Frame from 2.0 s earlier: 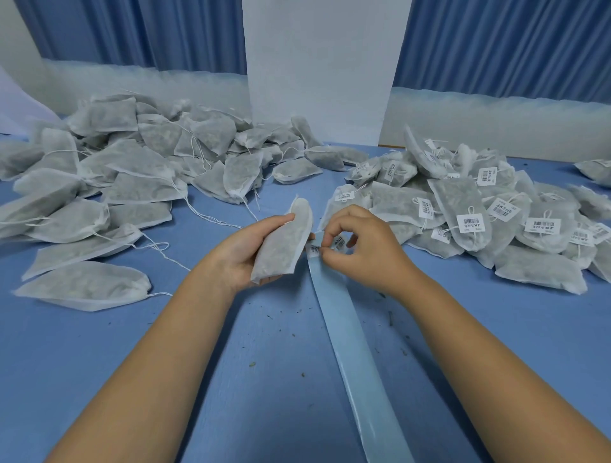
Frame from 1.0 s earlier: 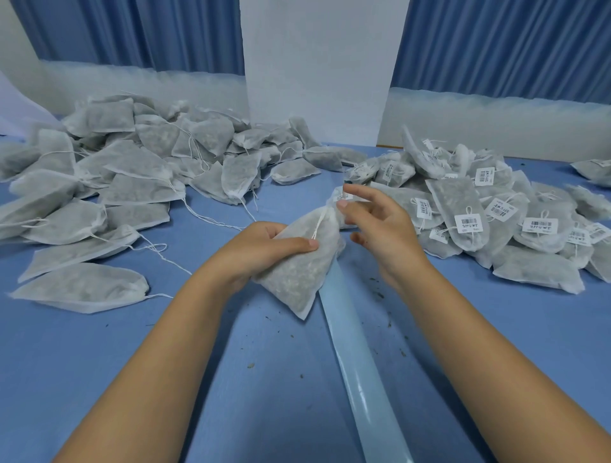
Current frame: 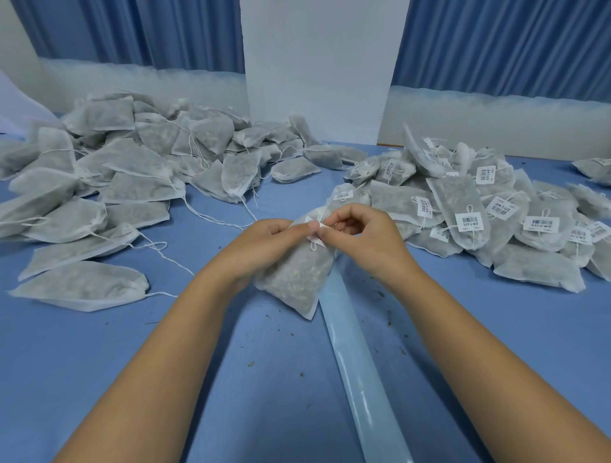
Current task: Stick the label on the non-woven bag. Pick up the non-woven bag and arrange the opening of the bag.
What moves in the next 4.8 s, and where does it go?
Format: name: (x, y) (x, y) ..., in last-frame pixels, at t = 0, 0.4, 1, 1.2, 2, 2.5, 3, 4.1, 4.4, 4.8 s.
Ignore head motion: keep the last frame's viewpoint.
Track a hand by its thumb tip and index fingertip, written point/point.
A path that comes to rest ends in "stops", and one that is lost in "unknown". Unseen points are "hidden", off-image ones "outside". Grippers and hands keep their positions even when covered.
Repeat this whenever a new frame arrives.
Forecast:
white non-woven drawstring bag: (300, 269) (306, 258) (288, 223) (298, 214) (388, 167) stops
white non-woven drawstring bag: (240, 173) (240, 173) (240, 173) (240, 173) (240, 173) (233, 173) (252, 209) (253, 272) (259, 289) (263, 286)
white barcode label: (315, 227) (316, 222) (274, 190) (286, 183) (402, 171) stops
left hand: (319, 223)/(312, 246) (309, 210)/(323, 227) (258, 185)/(281, 211) (244, 185)/(281, 213) (235, 222)/(246, 217) (221, 217)/(231, 211) (244, 186)/(248, 186) (288, 214)/(298, 218) (306, 229)/(311, 244) (300, 221)/(307, 227)
right hand: (315, 231)/(324, 223) (319, 216)/(317, 223) (314, 227)/(329, 223) (337, 219)/(324, 215) (273, 199)/(275, 208) (250, 207)/(252, 208) (243, 181)/(243, 192) (302, 216)/(295, 217) (311, 220)/(306, 213) (307, 229)/(302, 228)

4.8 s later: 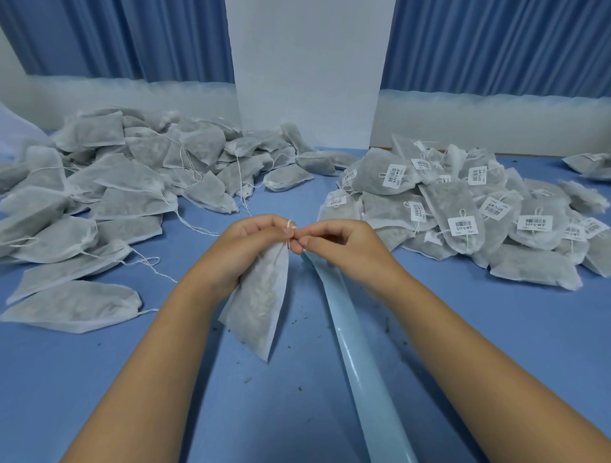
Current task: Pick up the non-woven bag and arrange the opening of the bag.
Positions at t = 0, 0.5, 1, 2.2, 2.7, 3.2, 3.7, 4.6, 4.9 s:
white non-woven drawstring bag: (258, 299) (257, 304) (242, 320) (247, 313) (242, 317) (249, 315) (260, 318) (274, 323) (268, 303)
left hand: (293, 231)/(300, 238) (302, 242)/(301, 248) (300, 258)/(295, 269) (292, 244)/(299, 254) (306, 264)/(303, 259) (309, 251)/(312, 264) (310, 249)/(293, 269) (324, 250)/(301, 267) (297, 230)/(311, 245)
right hand: (301, 239)/(296, 239) (300, 243)/(309, 239) (298, 262)/(290, 256) (306, 249)/(297, 246) (298, 247)/(297, 247) (320, 221)/(320, 225) (336, 216)/(333, 219) (340, 215)/(335, 222) (342, 203)/(340, 206)

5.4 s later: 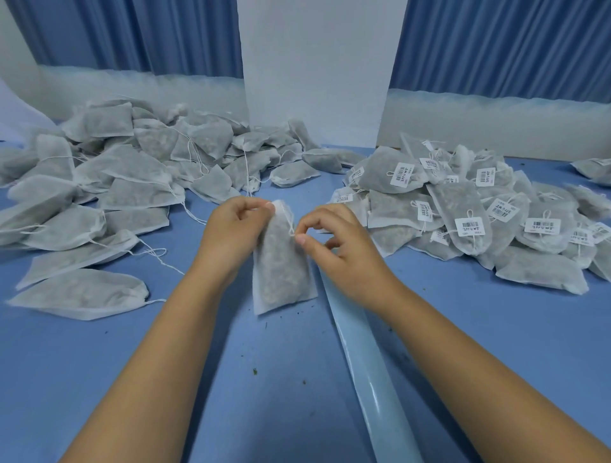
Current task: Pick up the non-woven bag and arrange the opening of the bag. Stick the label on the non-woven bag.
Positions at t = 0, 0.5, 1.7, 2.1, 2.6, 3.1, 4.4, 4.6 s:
white non-woven drawstring bag: (282, 262) (295, 243) (278, 256) (279, 260) (277, 258) (279, 254) (274, 253) (274, 251)
label roll with blue backing strip: (350, 326) (350, 326) (343, 325) (342, 327) (335, 327) (344, 327) stops
left hand: (269, 204)/(274, 206) (287, 189)/(289, 205) (287, 232)/(294, 239) (289, 237)/(297, 246) (286, 233)/(295, 240) (287, 229)/(303, 235) (292, 227)/(299, 225) (290, 228)/(310, 230)
right hand: (296, 237)/(295, 236) (302, 229)/(300, 229) (320, 253)/(314, 244) (322, 257)/(315, 231) (329, 251)/(318, 247) (318, 250)/(333, 235) (321, 248)/(316, 238) (321, 248)/(315, 240)

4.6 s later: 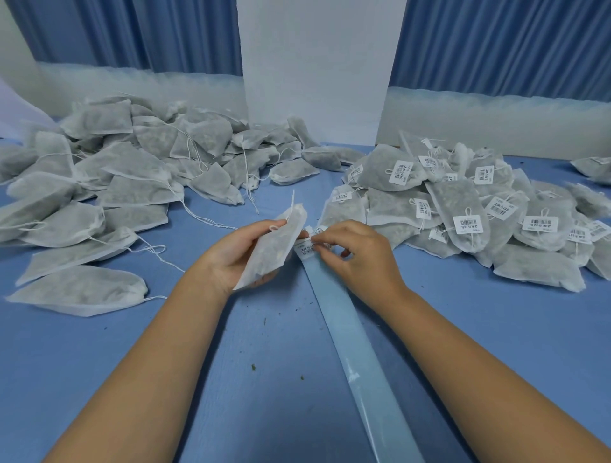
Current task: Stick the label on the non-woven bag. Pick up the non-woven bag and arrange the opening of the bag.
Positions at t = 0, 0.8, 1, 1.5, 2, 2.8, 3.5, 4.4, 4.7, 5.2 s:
white non-woven drawstring bag: (273, 248) (293, 276) (296, 274) (288, 257) (299, 264) (306, 256) (293, 234) (340, 205) (349, 193) (349, 193)
white barcode label: (305, 247) (338, 198) (343, 195) (333, 199) (314, 231) (311, 224) (291, 203) (348, 192) stops
left hand: (289, 225)/(309, 228) (311, 248)/(314, 251) (314, 251)/(318, 247) (298, 238)/(290, 238) (311, 250)/(307, 237) (308, 214)/(317, 223) (286, 205)/(291, 216) (262, 223)/(269, 223) (253, 223)/(260, 221) (239, 220)/(245, 218)
right hand: (319, 245)/(314, 237) (318, 227)/(333, 191) (325, 219)/(344, 189) (338, 206)/(339, 201) (321, 225)/(320, 226) (318, 221)/(312, 228) (305, 241)/(322, 219) (347, 223)/(348, 201) (295, 190)/(290, 194) (263, 202)/(266, 199)

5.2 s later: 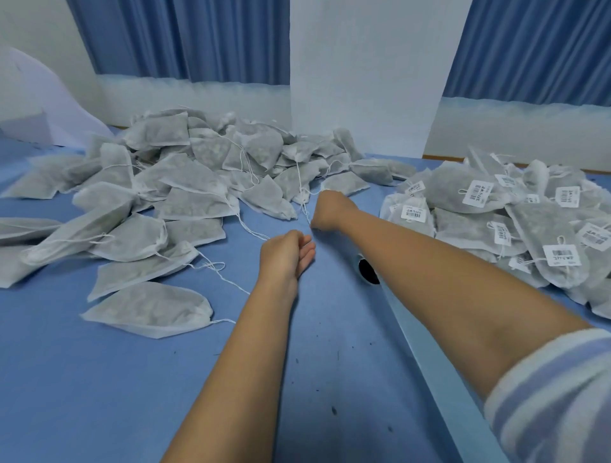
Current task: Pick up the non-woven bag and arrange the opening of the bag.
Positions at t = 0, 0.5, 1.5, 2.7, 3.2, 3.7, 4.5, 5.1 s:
white non-woven drawstring bag: (297, 179) (301, 197) (321, 234) (332, 296) stops
left hand: (298, 238)/(305, 236) (295, 236)/(304, 238) (329, 219)/(331, 190) (381, 254)/(398, 265) (380, 250)/(388, 262) (388, 255)/(387, 263) (385, 257)/(387, 263) (376, 255)/(387, 272)
right hand: (318, 218)/(323, 215) (300, 250)/(310, 257) (320, 216)/(325, 227) (375, 241)/(374, 236) (383, 261)/(379, 265) (387, 263)/(399, 256) (390, 264)/(387, 272) (393, 264)/(387, 262)

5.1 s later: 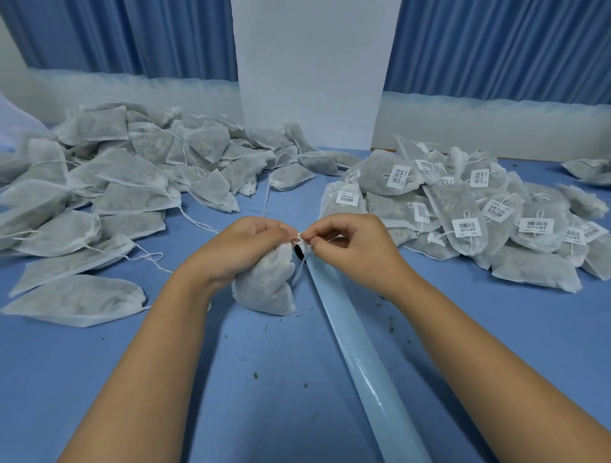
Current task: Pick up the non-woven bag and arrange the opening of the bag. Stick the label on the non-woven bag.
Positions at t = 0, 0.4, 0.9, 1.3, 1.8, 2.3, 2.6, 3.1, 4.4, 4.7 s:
white non-woven drawstring bag: (266, 281) (266, 282) (266, 283) (281, 288) (268, 272) (275, 236) (285, 229) (272, 251) (263, 245) (262, 245)
left hand: (297, 234)/(305, 248) (312, 241)/(309, 243) (309, 237)/(311, 253) (319, 241)/(303, 259) (291, 228)/(296, 232) (264, 194)/(264, 198) (288, 199)/(296, 202) (279, 228)/(279, 233) (282, 221)/(297, 237) (280, 220)/(295, 234)
right hand: (313, 241)/(302, 238) (304, 238)/(304, 237) (331, 210)/(330, 214) (346, 206)/(346, 208) (352, 191)/(350, 193) (288, 242)/(285, 244) (298, 231)/(295, 234) (332, 236)/(342, 240) (316, 249)/(309, 240) (315, 250)/(310, 246)

